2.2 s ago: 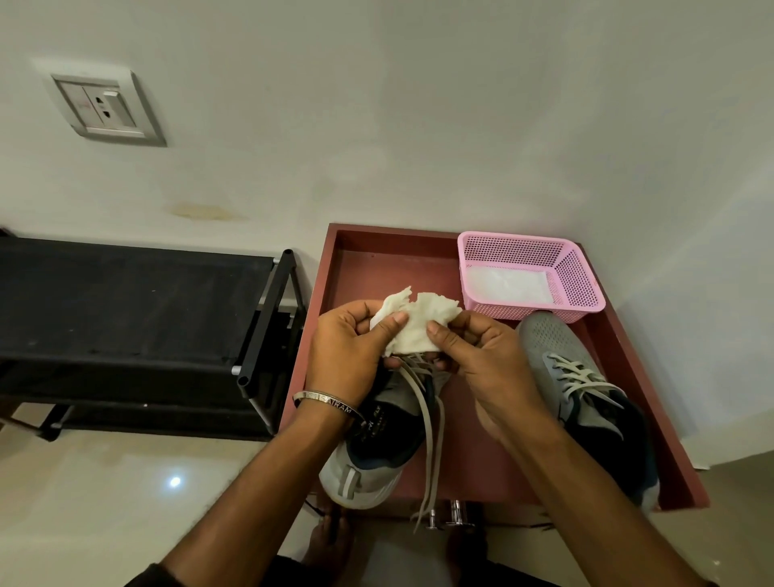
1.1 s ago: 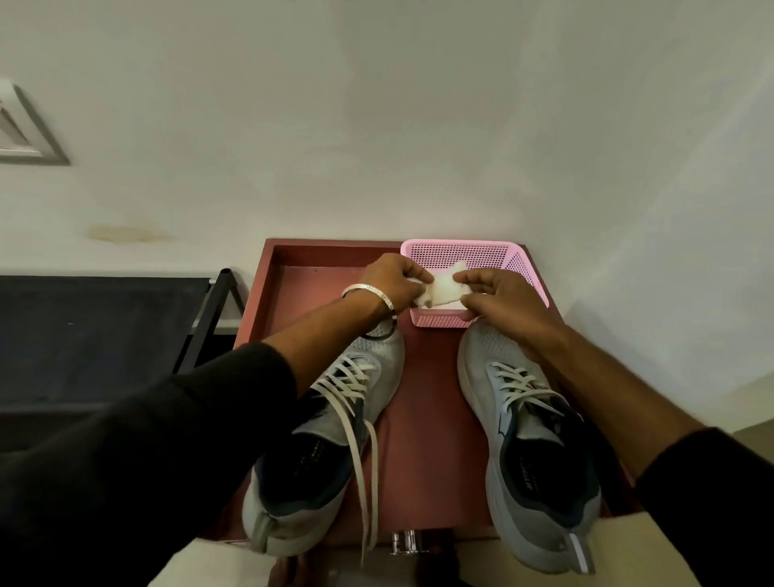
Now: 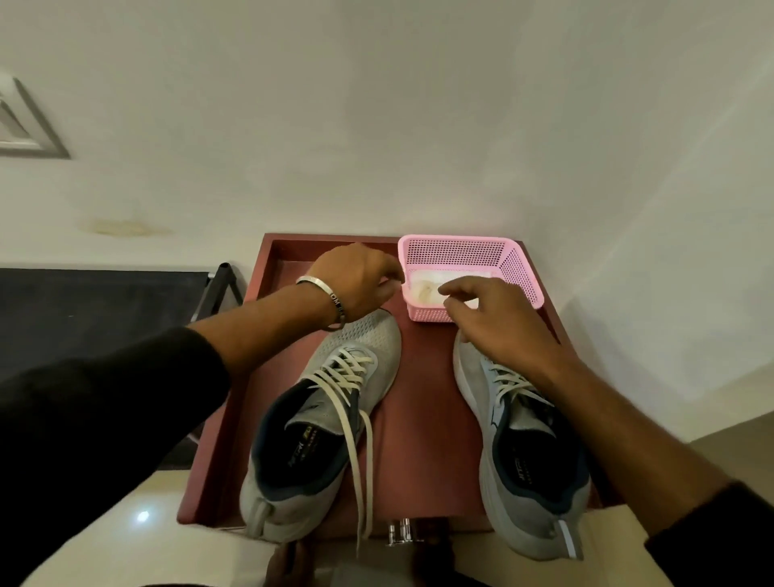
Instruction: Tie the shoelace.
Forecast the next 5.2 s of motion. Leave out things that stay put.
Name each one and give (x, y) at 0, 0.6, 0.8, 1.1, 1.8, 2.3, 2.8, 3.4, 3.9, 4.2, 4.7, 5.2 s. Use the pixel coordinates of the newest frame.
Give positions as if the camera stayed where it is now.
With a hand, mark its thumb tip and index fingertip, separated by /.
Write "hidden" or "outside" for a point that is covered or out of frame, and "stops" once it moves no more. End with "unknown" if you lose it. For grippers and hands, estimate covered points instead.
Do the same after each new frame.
grey sneaker with white laces: (324, 421) (331, 415) (338, 404) (333, 407) (336, 405) (340, 407) (341, 408) (344, 409) (334, 410) (336, 411) (339, 409) (333, 411)
left hand: (395, 281)/(400, 278) (305, 411)/(318, 356) (311, 403)/(310, 354) (308, 395)/(297, 368) (318, 373)/(291, 370) (319, 380)/(315, 360) (320, 385)/(330, 363) (325, 384)/(349, 360) (293, 339)/(288, 317) (226, 334)/(205, 314) (264, 340)/(276, 326) (238, 327)/(239, 333)
right hand: (443, 302)/(434, 289) (342, 443)/(350, 368) (364, 416)/(355, 358) (342, 427)/(341, 380) (353, 406)/(347, 392) (346, 406)/(362, 370) (377, 379)/(377, 382) (390, 360)/(393, 357) (354, 375)/(363, 415) (360, 376)/(346, 399) (360, 386)/(364, 374) (370, 355)/(387, 310)

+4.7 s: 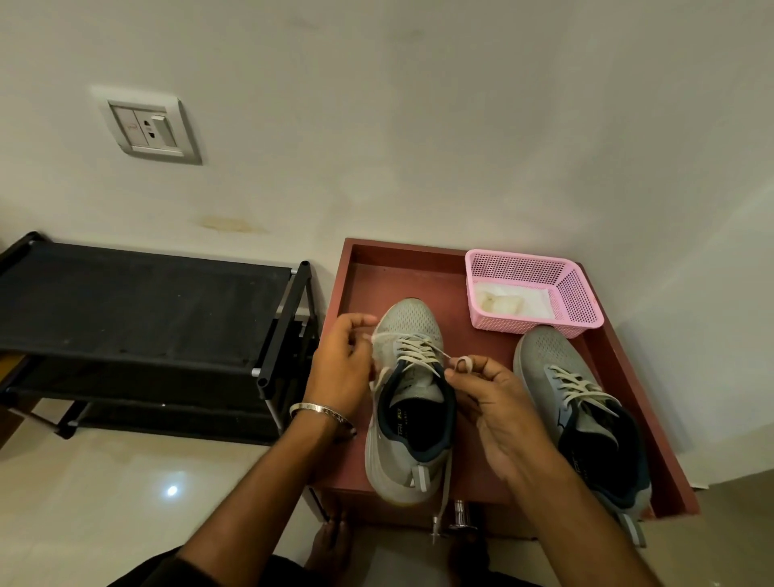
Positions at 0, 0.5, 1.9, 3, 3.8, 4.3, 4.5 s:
left hand: (363, 329)/(373, 319) (355, 316)/(354, 320) (419, 340)/(432, 348) (432, 349)/(431, 337) (418, 355)/(429, 349) (425, 354)/(437, 349) (424, 352)/(434, 350)
right hand: (443, 378)/(449, 367) (456, 351)/(474, 314) (448, 343)/(440, 319) (430, 371)/(430, 367) (428, 375)/(436, 371) (484, 340)/(479, 331) (481, 328)/(482, 306)

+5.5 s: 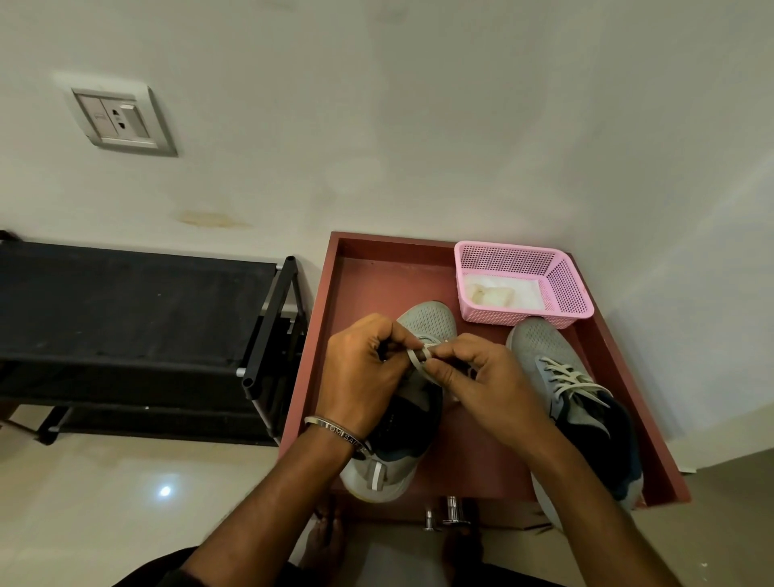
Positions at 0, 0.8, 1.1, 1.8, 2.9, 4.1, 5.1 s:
left hand: (409, 347)/(412, 343) (399, 334)/(395, 321) (395, 331)/(391, 316) (319, 307)/(355, 315) (414, 369)/(404, 358) (395, 353)/(372, 328) (394, 354)/(380, 382)
right hand: (429, 359)/(419, 355) (446, 358)/(452, 376) (445, 359)/(454, 378) (451, 370)/(478, 403) (418, 394)/(432, 363) (450, 363)/(443, 371) (443, 347)/(455, 344)

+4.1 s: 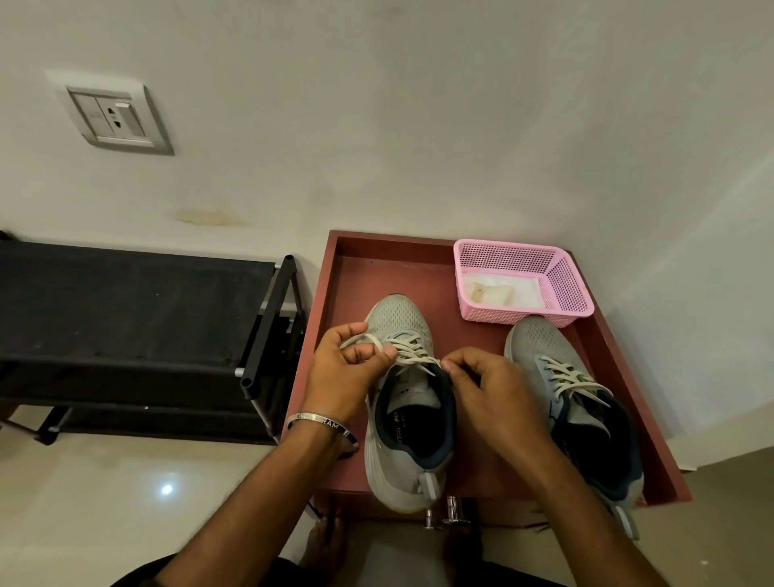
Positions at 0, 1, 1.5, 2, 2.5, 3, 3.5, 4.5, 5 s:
left hand: (394, 353)/(371, 327) (393, 354)/(379, 382) (416, 342)/(413, 354) (420, 344)/(423, 363) (413, 337)/(414, 367) (418, 342)/(427, 346) (420, 356)/(423, 344) (418, 342)/(408, 347) (418, 345)/(410, 348)
right hand: (449, 362)/(442, 370) (442, 346)/(454, 343) (441, 351)/(451, 348) (421, 334)/(415, 319) (456, 334)/(459, 350) (431, 345)/(422, 338) (420, 358)/(418, 354) (425, 341)/(420, 332) (423, 349)/(426, 335)

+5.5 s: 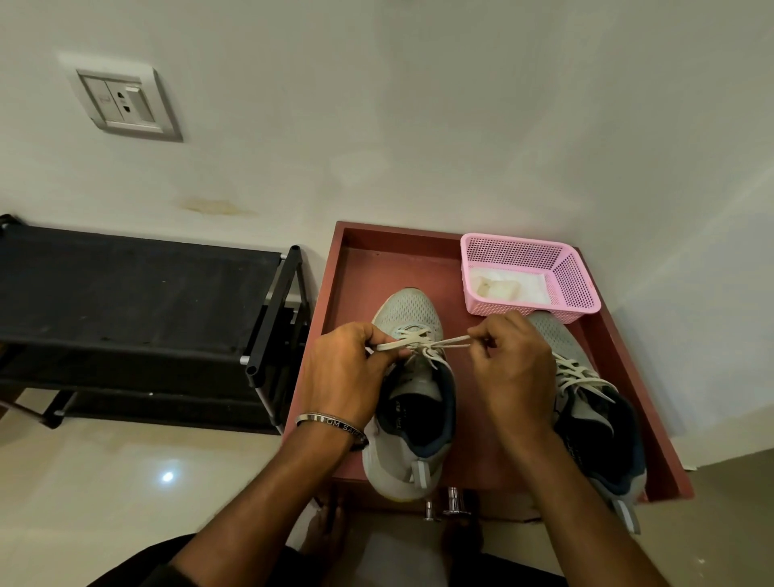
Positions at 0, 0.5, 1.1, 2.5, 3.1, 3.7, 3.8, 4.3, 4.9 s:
left hand: (410, 342)/(395, 355) (406, 352)/(393, 362) (406, 352)/(411, 346) (441, 347)/(436, 334) (417, 322)/(416, 328) (424, 334)/(428, 332) (424, 339)/(429, 332) (418, 343)/(417, 333) (418, 336)/(416, 330)
right hand: (477, 343)/(472, 338) (474, 325)/(461, 344) (473, 312)/(463, 309) (461, 299)/(459, 273) (454, 325)/(457, 320) (432, 338)/(421, 330) (430, 342)/(419, 337) (424, 350)/(421, 347) (435, 332)/(428, 328)

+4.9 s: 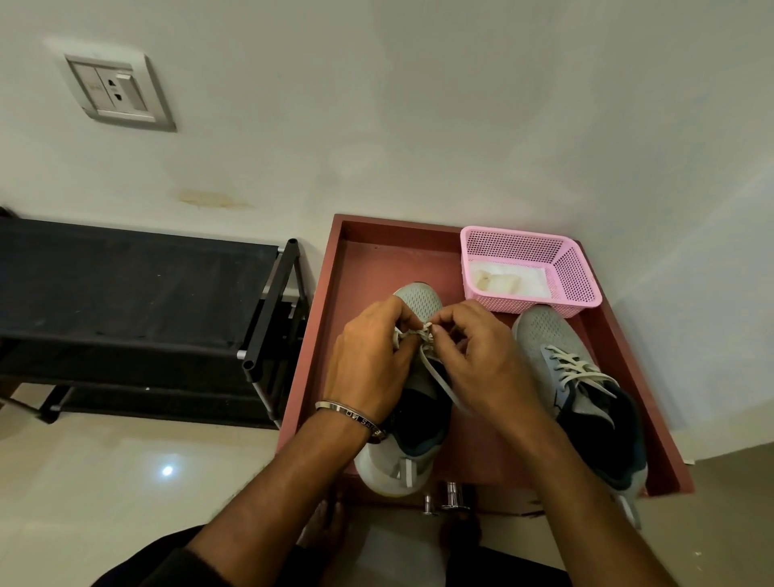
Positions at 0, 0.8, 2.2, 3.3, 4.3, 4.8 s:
grey sneaker with white laces: (414, 389) (413, 388) (389, 364) (398, 356) stops
grey sneaker with white laces: (583, 402) (583, 402) (583, 402) (585, 418) (499, 412) (479, 404)
left hand: (417, 330)/(415, 324) (420, 332)/(415, 325) (371, 361)/(393, 324) (590, 414)/(564, 347) (470, 397)/(486, 352) (457, 374)/(455, 356)
right hand: (434, 326)/(427, 322) (445, 322)/(437, 313) (414, 379)/(413, 314) (598, 360)/(616, 335) (517, 378)/(509, 346) (497, 367)/(497, 355)

